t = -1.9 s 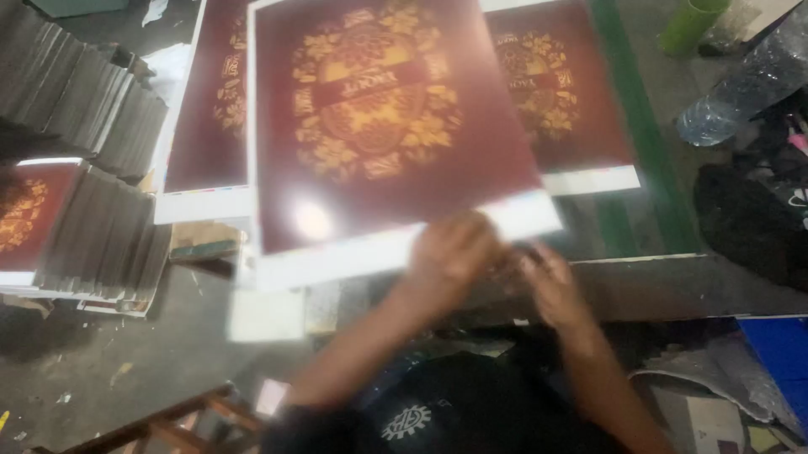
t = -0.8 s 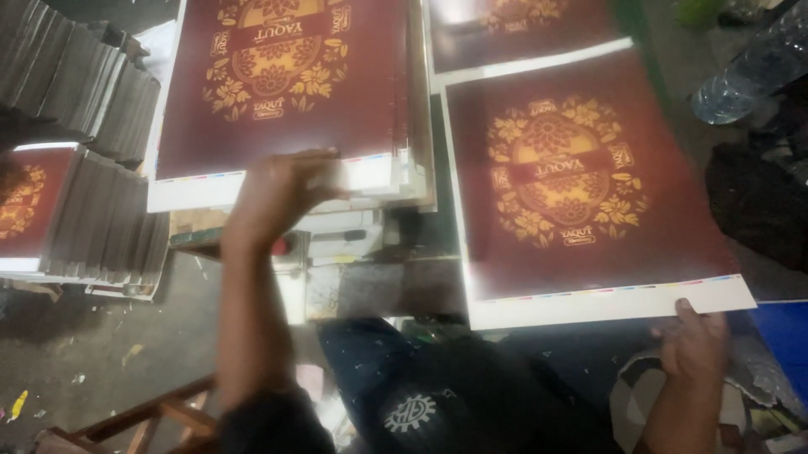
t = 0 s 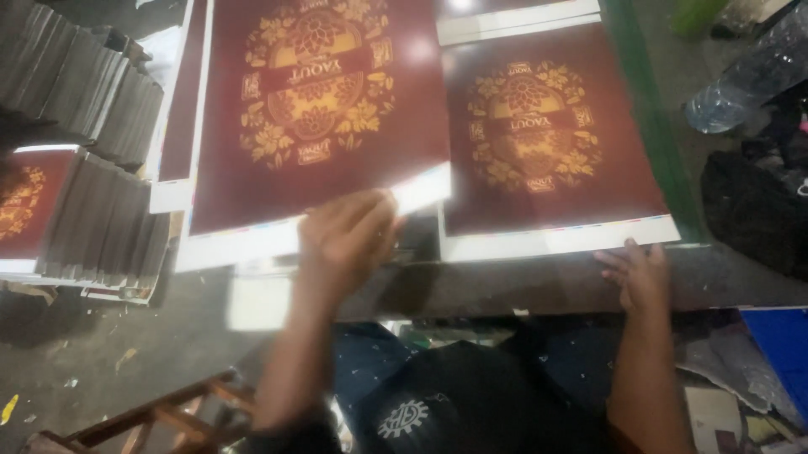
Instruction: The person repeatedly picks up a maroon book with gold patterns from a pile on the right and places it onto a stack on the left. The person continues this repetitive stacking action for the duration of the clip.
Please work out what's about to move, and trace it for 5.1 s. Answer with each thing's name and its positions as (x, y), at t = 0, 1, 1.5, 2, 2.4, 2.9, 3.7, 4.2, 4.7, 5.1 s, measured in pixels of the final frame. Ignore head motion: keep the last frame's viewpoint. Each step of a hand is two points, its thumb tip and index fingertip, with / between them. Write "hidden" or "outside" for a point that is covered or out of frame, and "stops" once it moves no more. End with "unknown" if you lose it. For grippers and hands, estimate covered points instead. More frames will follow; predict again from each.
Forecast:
maroon sheet with gold pattern: (533, 130) (525, 25) (525, 25) (525, 25) hidden hidden hidden hidden hidden hidden
maroon sheet with gold pattern: (316, 82) (491, 130) (561, 180) (554, 178) (540, 143) (515, 26) (515, 26) (515, 26) (515, 26) hidden
maroon sheet with gold pattern: (184, 95) (184, 95) (293, 45) (314, 73) (311, 68) (359, 92) (522, 139) (562, 167) (545, 163) (536, 132)
maroon sheet with gold pattern: hidden hidden hidden hidden hidden (207, 87) (207, 87) (292, 48) (301, 64) (297, 70)
left hand: (400, 212)/(391, 210) (380, 185)/(374, 165) (355, 186)/(351, 159) (380, 193)/(373, 192) (390, 198)/(387, 193) (475, 245)/(467, 237) (365, 198)/(355, 154) (316, 133)/(316, 125) (371, 193)/(367, 189) (365, 192)/(362, 186)
right hand: (628, 239)/(630, 231) (636, 276)/(635, 261) (686, 309)/(687, 296) (665, 302)/(664, 293) (635, 253)/(637, 242) (553, 258)/(545, 235) (659, 285)/(661, 264) (680, 312)/(685, 290) (656, 286)/(658, 271) (642, 241)/(638, 234)

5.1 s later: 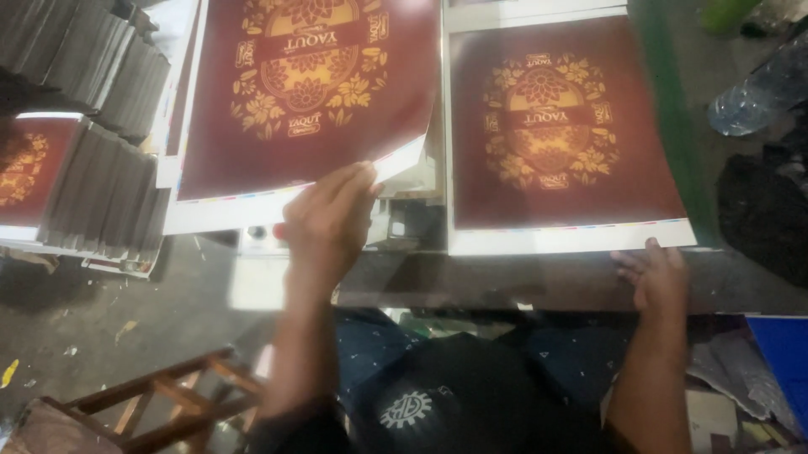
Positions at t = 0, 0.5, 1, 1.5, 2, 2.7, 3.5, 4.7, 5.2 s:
maroon sheet with gold pattern: (549, 125) (562, 77) (562, 77) (562, 77) (562, 77) hidden hidden hidden hidden
maroon sheet with gold pattern: (311, 50) (379, 77) (472, 107) (598, 141) (577, 165) (551, 111) (551, 111) (551, 111) hidden
maroon sheet with gold pattern: hidden (214, 55) (214, 55) (308, 21) (312, 41) (317, 57) (466, 89) (580, 156) (559, 113)
maroon sheet with gold pattern: hidden hidden hidden hidden hidden hidden (259, 25) (259, 25) (298, 24)
left hand: (374, 180)/(371, 174) (508, 253)/(499, 240) (389, 197)/(389, 182) (365, 182)/(362, 146) (339, 135)/(336, 142) (370, 179)/(369, 179) (451, 218)/(445, 196) (377, 191)/(366, 144) (345, 128)/(338, 144)
right hand: (649, 241)/(645, 233) (539, 263)/(524, 242) (623, 253)/(622, 247) (702, 310)/(705, 298) (680, 303)/(686, 290) (641, 250)/(658, 243) (595, 252)/(591, 235) (669, 300)/(669, 292) (641, 229)/(648, 217)

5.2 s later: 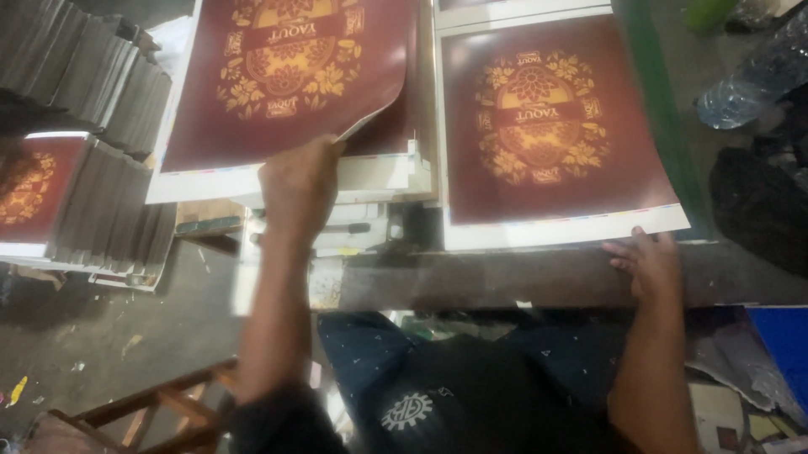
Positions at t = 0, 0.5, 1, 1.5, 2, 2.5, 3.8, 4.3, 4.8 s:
maroon sheet with gold pattern: (540, 121) (548, 16) (548, 16) (548, 16) (548, 16) hidden hidden hidden hidden
maroon sheet with gold pattern: (290, 44) (272, 41) (400, 77) (527, 126) (564, 176) (544, 126) (606, 36) (606, 36) hidden
maroon sheet with gold pattern: hidden (361, 57) (361, 57) (361, 57) (296, 39) (293, 38) (507, 124) (567, 161) (548, 133)
left hand: (339, 140)/(333, 156) (269, 113)/(279, 127) (518, 275)/(506, 236) (376, 209)/(352, 151) (334, 155)/(333, 158) (341, 170)/(342, 164) (378, 194)/(365, 163) (337, 152)/(334, 151) (356, 179)/(347, 172)
right hand: (637, 230)/(644, 219) (611, 260)/(612, 243) (534, 235)/(515, 229) (666, 270)/(673, 248) (683, 298)/(691, 286) (646, 230)/(653, 222) (644, 267)/(650, 248) (679, 304)/(682, 293) (644, 263)/(651, 252)

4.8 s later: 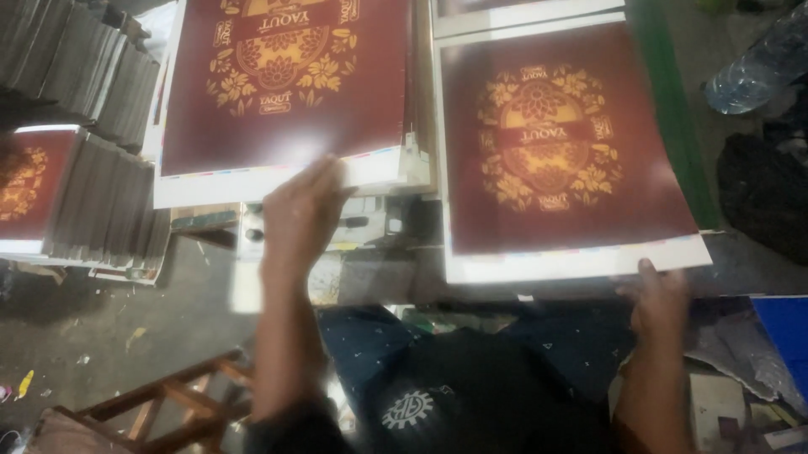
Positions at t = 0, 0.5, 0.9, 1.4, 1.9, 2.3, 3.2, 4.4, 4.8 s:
maroon sheet with gold pattern: (547, 143) (573, 40) (573, 40) (573, 40) (573, 40) (573, 40) hidden hidden hidden
maroon sheet with gold pattern: (282, 32) (285, 47) (379, 94) (483, 128) (578, 152) (558, 160) (528, 8) stops
maroon sheet with gold pattern: hidden hidden (214, 59) (214, 59) (287, 33) (288, 37) (338, 79) (568, 160) (559, 168)
maroon sheet with gold pattern: hidden hidden hidden hidden hidden hidden (190, 83) (294, 29) (300, 40)
left hand: (349, 184)/(340, 177) (328, 170)/(331, 162) (515, 274)/(512, 246) (372, 198)/(361, 172) (339, 166)/(340, 165) (343, 170)/(340, 168) (451, 224)/(439, 217) (368, 184)/(341, 143) (330, 159)/(331, 167)
right hand: (644, 261)/(651, 250) (606, 255)/(620, 237) (526, 250)/(508, 233) (629, 260)/(629, 244) (689, 302)/(697, 292) (660, 286)/(664, 277) (551, 249)/(547, 226) (672, 294)/(680, 282) (663, 294)/(665, 293)

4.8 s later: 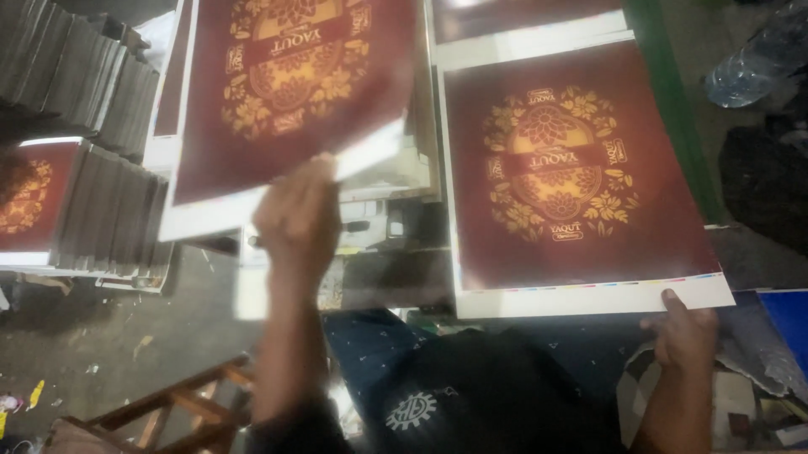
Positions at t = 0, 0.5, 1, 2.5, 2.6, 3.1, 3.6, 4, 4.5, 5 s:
maroon sheet with gold pattern: (559, 169) (543, 123) (529, 12) (529, 12) (529, 12) hidden hidden hidden hidden hidden
maroon sheet with gold pattern: (297, 50) (300, 59) (351, 89) (562, 170) (560, 172) (541, 123) (571, 68) stops
maroon sheet with gold pattern: hidden hidden (190, 61) (278, 19) (280, 18) (295, 55) (382, 106) (423, 121) (553, 142) (560, 167)
maroon sheet with gold pattern: hidden hidden hidden hidden hidden hidden (222, 40) (222, 40) (222, 40) (277, 15)
left hand: (329, 166)/(331, 173) (350, 183)/(351, 176) (446, 231)/(437, 220) (346, 141)/(342, 152) (321, 124)/(326, 134) (360, 172)/(348, 179) (514, 281)/(500, 273) (473, 279)/(465, 230) (370, 179)/(339, 128) (305, 114)/(310, 115)
right hand: (667, 294)/(669, 293) (643, 224)/(646, 220) (558, 247)/(556, 226) (669, 294)/(675, 279) (667, 293)/(672, 282) (641, 224)/(637, 218) (548, 276)/(522, 261) (585, 252)/(576, 236) (691, 289)/(697, 274) (683, 291)/(678, 285)

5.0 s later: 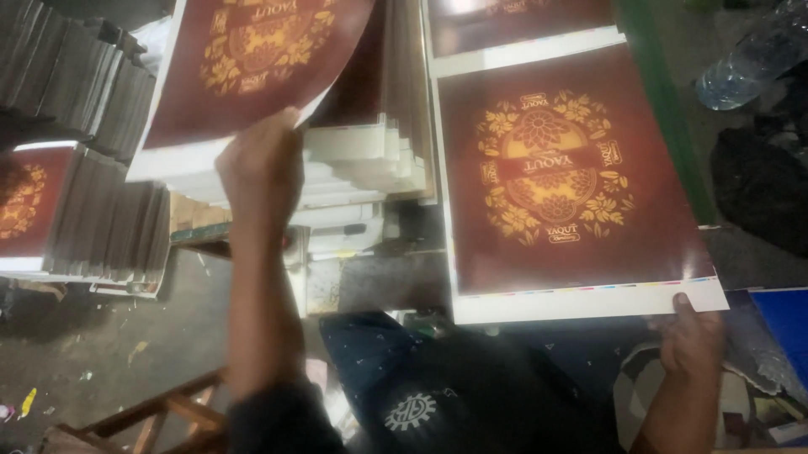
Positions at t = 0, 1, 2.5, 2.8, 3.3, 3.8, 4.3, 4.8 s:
maroon sheet with gold pattern: (554, 173) (522, 11) (522, 11) (522, 11) hidden hidden hidden hidden
maroon sheet with gold pattern: (265, 23) (336, 81) (559, 170) (547, 160) outside stops
maroon sheet with gold pattern: hidden (184, 60) (271, 20) (264, 17) (265, 23) (369, 76) (459, 113) (566, 156)
left hand: (296, 120)/(301, 121) (441, 239)/(424, 221) (338, 152)/(335, 150) (331, 168)/(327, 146) (262, 121)/(269, 123) (515, 243)/(509, 233) (390, 209)/(382, 194) (355, 186)/(318, 136)
right hand: (677, 294)/(672, 289) (563, 251)/(559, 230) (679, 290)/(683, 274) (661, 278)/(662, 270) (646, 247)/(646, 240) (524, 249)/(503, 240) (618, 242)/(621, 219) (688, 293)/(694, 281)

